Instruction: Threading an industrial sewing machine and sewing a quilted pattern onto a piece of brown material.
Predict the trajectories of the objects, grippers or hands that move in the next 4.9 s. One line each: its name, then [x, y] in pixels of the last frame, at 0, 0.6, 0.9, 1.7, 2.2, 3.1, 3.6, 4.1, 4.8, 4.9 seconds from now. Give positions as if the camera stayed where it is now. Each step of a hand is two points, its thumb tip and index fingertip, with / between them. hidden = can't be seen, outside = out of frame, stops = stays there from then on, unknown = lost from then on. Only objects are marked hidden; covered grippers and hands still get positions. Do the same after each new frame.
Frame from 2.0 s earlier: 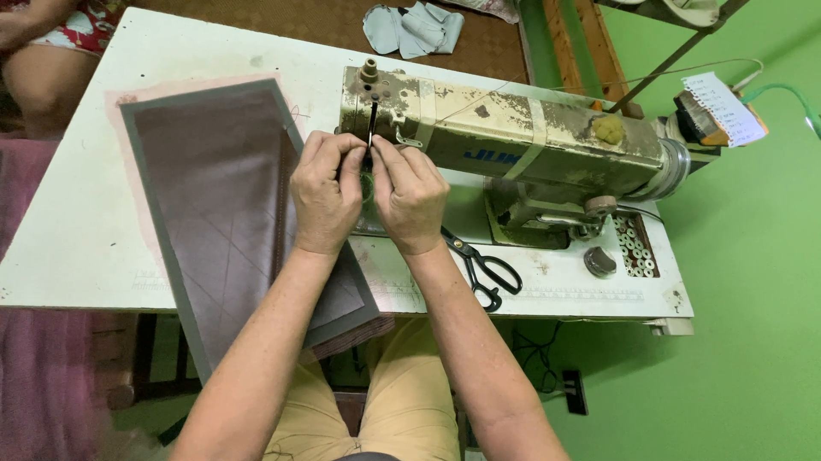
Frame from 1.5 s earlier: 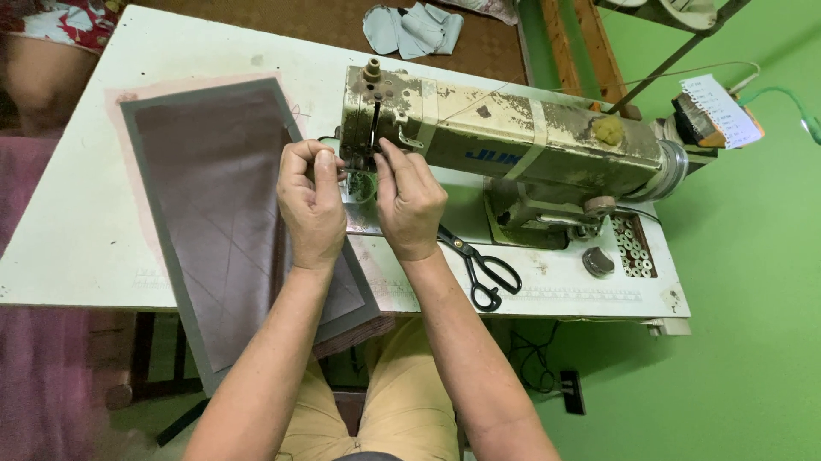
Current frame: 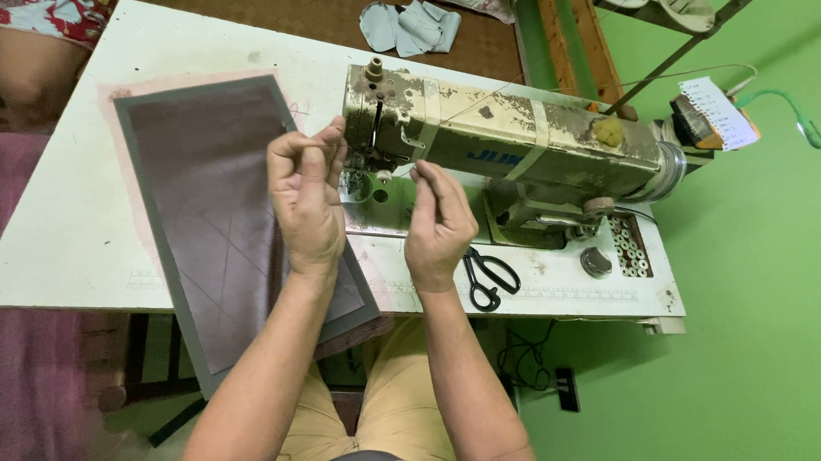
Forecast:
thin sewing thread: [400, 172] [376, 171] [390, 170] [356, 259] [408, 295] [457, 298] [446, 276] [436, 274] [443, 255] [440, 253]
left hand: [313, 148]/[318, 143] [315, 151]/[315, 149] [327, 157]/[328, 153] [350, 299]/[358, 308] [389, 312]/[410, 291] [448, 311]/[445, 311] [436, 280]/[433, 275] [430, 271]/[423, 268] [447, 282]/[439, 255] [431, 276]/[440, 260]
right hand: [425, 182]/[421, 163] [400, 172]/[401, 164] [435, 160]/[432, 155] [367, 230]/[360, 223] [397, 299]/[391, 311] [462, 290]/[457, 289] [477, 275]/[466, 263] [437, 292]/[433, 280] [450, 250]/[438, 251] [451, 248]/[441, 249]

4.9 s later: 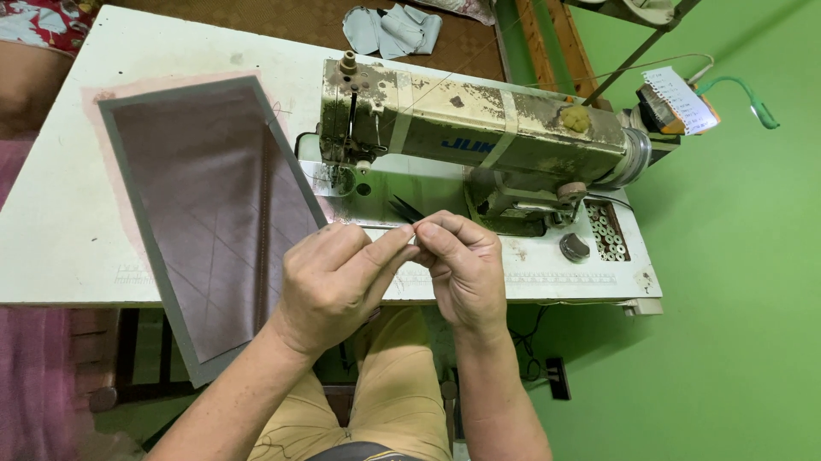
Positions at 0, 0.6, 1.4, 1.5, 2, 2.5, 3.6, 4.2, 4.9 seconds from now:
thin sewing thread: [414, 229] [386, 222] [303, 193] [306, 192] [311, 193] [312, 194] [306, 147] [321, 174] [317, 177]
left hand: [405, 248]/[412, 232] [375, 228]/[381, 226] [293, 199]/[298, 196] [296, 198]/[300, 197] [301, 201]/[303, 197] [303, 201]/[306, 200] [298, 148]/[299, 145] [315, 175]/[316, 171] [309, 181]/[311, 180]
right hand: [426, 227]/[417, 228] [464, 179]/[460, 175] [611, 2]/outside [608, 2]/outside [587, 14]/outside [593, 6]/outside [365, 206]/[363, 202] [353, 187]/[356, 176] [350, 174]/[351, 174]

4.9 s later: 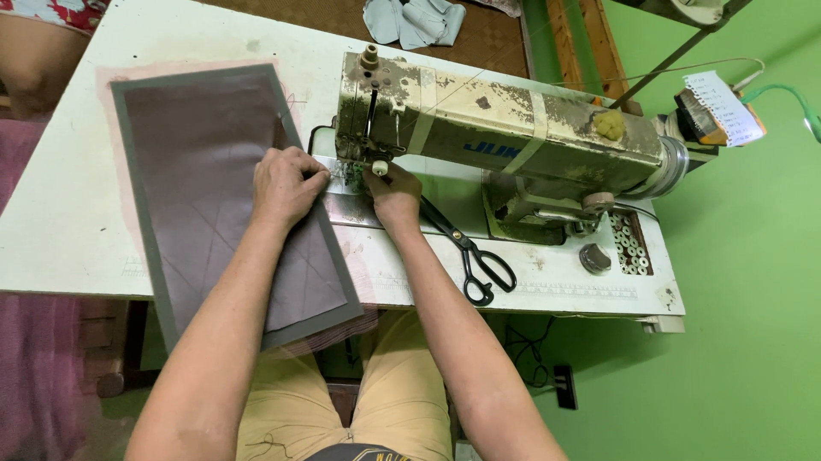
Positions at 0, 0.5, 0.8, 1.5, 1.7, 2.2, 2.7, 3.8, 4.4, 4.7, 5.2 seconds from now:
left hand: [324, 176]/[325, 175] [334, 168]/[333, 165] [332, 168]/[330, 165] [336, 172]/[335, 172] [336, 172]/[335, 171] [336, 173]/[335, 174] [335, 172]/[335, 172] [339, 168]/[335, 168] [334, 174]/[333, 171] [324, 173]/[327, 177] [333, 176]/[331, 181]
right hand: [366, 170]/[367, 170] [359, 174]/[362, 172] [360, 173]/[366, 174] [359, 174]/[364, 175] [359, 175]/[366, 179] [363, 177]/[364, 173] [366, 175]/[371, 175] [659, 365]/[662, 359] [655, 347]/[649, 347] [661, 341]/[656, 346] [614, 300]/[624, 299]

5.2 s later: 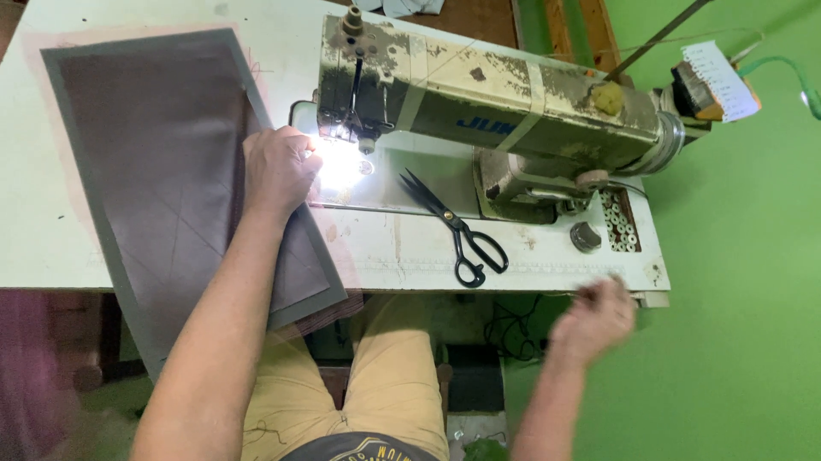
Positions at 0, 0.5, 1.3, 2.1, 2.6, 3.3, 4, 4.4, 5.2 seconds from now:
right hand: [605, 278]/[615, 276] [356, 156]/[358, 152] [352, 160]/[352, 158] [359, 164]/[357, 167] [357, 163]/[357, 169] [352, 166]/[355, 162] [351, 169]/[354, 168] [348, 166]/[351, 164] [346, 164]/[351, 164]

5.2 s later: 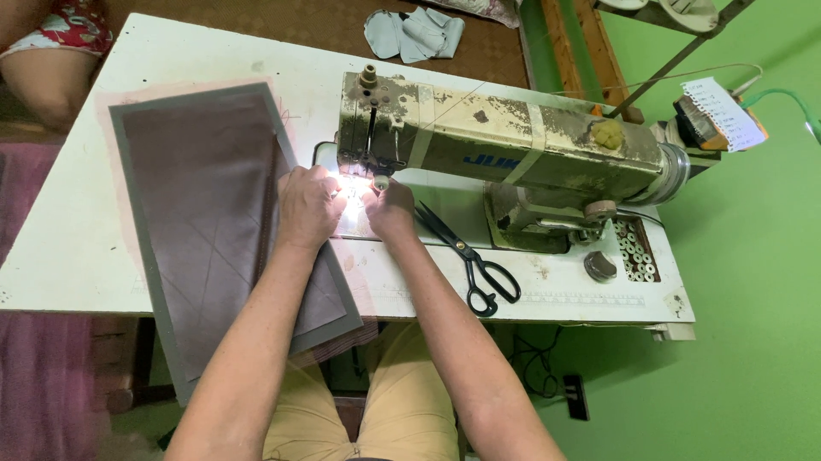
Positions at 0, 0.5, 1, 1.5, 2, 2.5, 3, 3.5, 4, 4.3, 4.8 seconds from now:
thin sewing thread: [345, 191] [346, 190] [346, 191] [348, 190] [368, 189] [372, 195] [388, 223] [376, 219] [384, 220] [386, 216] [390, 222]
left hand: [340, 196]/[334, 197] [338, 193]/[336, 192] [338, 194]/[334, 197] [338, 192]/[334, 193] [296, 182]/[303, 180] [360, 202]/[354, 199] [364, 225]/[371, 228] [366, 232]/[372, 233] [382, 236]/[376, 240] [388, 233]/[380, 238] [386, 232]/[387, 236]
right hand: [364, 198]/[368, 198] [366, 199]/[368, 196] [367, 200]/[369, 197] [370, 198]/[374, 190] [374, 197]/[371, 197] [379, 198]/[374, 196] [394, 233]/[391, 225] [465, 236]/[460, 230] outside/[633, 1] outside [722, 340]/[703, 341]

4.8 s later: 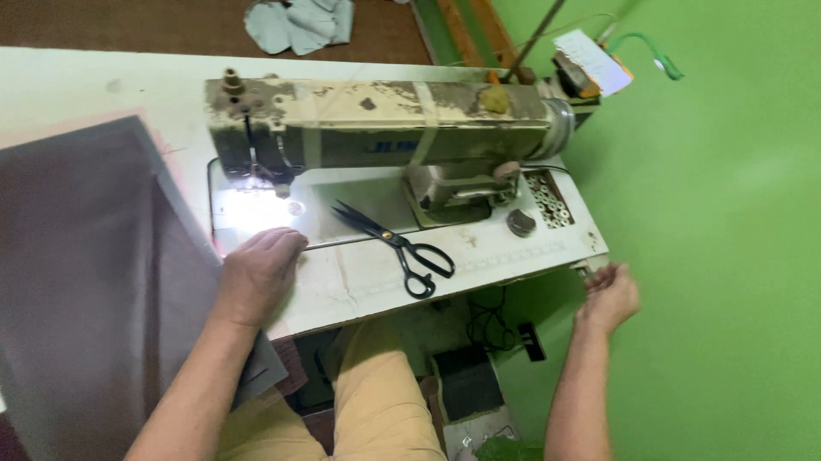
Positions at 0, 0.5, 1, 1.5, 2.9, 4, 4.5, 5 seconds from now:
black tailor's scissors: [396, 241] [396, 241] [396, 241] [396, 241] [396, 241] [391, 243] [560, 217] [562, 224]
brown material panel with grey and pink backing: [103, 301] [103, 301] [103, 301] [103, 301] [103, 301] [70, 298] [124, 290] [142, 291]
thin sewing thread: [300, 233] [300, 236] [295, 232] [297, 240] [251, 220] [194, 202] hidden hidden
left hand: [298, 245]/[301, 249] [301, 249]/[301, 256] [301, 247]/[296, 256] [301, 251]/[301, 250] [225, 221]/[249, 219] [126, 260]/[74, 235] [199, 278]/[159, 232] [210, 269]/[204, 225]
right hand: [627, 267]/[613, 272] [606, 249]/[585, 266] [610, 254]/[582, 268] [336, 251]/[335, 244] [260, 226]/[260, 228] [355, 226]/[362, 239] [538, 203]/[548, 194] [537, 203]/[549, 190]

